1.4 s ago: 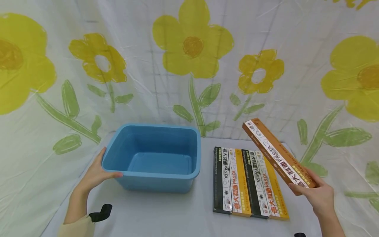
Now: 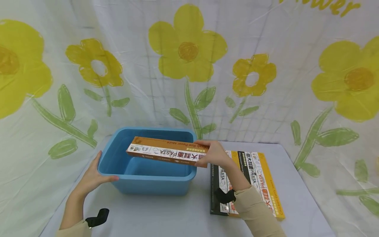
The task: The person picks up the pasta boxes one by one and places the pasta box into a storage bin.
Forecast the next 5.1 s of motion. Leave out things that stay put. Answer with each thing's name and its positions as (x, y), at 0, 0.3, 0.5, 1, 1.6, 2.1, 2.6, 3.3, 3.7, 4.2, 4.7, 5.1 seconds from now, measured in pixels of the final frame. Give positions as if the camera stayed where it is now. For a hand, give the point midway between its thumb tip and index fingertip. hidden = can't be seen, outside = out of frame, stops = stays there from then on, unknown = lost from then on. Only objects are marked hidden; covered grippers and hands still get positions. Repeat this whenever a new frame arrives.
brown pasta box: (168, 151) (159, 158) (155, 163) (151, 167) (149, 168) (150, 168) (151, 169) (155, 174) stops
right hand: (191, 153) (178, 155) (171, 158) (159, 164) (156, 165) (163, 166) (165, 169) (170, 150) (205, 152) (247, 178) (274, 212) (272, 212)

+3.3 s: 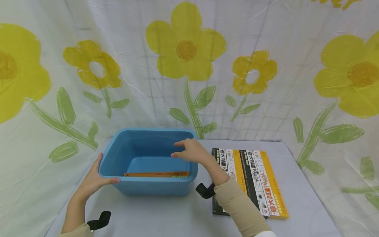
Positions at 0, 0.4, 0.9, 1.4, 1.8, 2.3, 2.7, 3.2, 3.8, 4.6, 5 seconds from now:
yellow pasta box: (270, 183) (270, 183) (270, 183) (270, 183) (270, 181) (271, 179) (271, 178) (273, 176) (279, 166) (262, 158) (252, 156)
right hand: (170, 151) (206, 152) (249, 178) (277, 211) (275, 211) (283, 205) (278, 199) (283, 197) (290, 188) (277, 178) (267, 176)

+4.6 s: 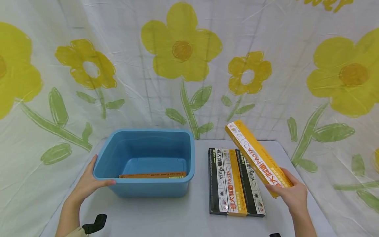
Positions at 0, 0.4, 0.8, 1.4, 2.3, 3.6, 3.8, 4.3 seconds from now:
yellow pasta box: (258, 157) (248, 156) (235, 151) (205, 146) (173, 141) (162, 155) (161, 155) (157, 155)
right hand: (273, 177) (262, 175) (251, 169) (222, 160) (195, 150) (169, 149) stops

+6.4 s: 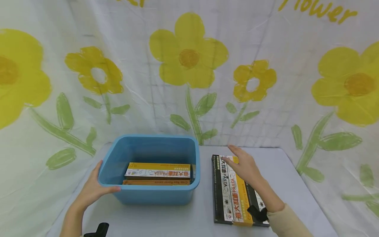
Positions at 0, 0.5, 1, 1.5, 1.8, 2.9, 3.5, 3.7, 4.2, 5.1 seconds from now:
black pasta box: (255, 197) (255, 197) (254, 189) (259, 193) (259, 193) (259, 192) (264, 182) (263, 176) (248, 166) (214, 157)
right hand: (223, 152) (263, 195) (255, 215) (265, 221) (263, 218) (263, 215) (270, 206) (271, 201) (259, 189) (230, 175)

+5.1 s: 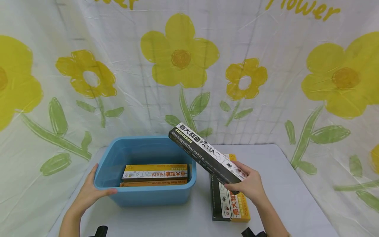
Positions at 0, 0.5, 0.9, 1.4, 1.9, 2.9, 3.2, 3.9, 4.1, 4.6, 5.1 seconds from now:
black pasta box: (208, 155) (187, 159) (172, 158) (159, 163) (151, 170) (147, 175) (146, 175) (147, 177) (148, 177) (152, 181) (152, 181)
right hand: (226, 173) (210, 170) (197, 168) (184, 166) (174, 168) (160, 170) (158, 170) (157, 172) (160, 173) (165, 169) (210, 148)

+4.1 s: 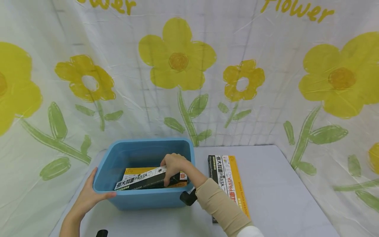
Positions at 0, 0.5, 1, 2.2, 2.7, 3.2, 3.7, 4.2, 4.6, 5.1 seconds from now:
yellow pasta box: (235, 186) (235, 186) (235, 186) (235, 184) (242, 180) (241, 180) (241, 180) (247, 177) (248, 164) (247, 157)
right hand: (159, 176) (164, 172) (208, 149) (237, 205) (251, 199) (248, 199) (248, 198) (253, 194) (256, 184) (255, 176)

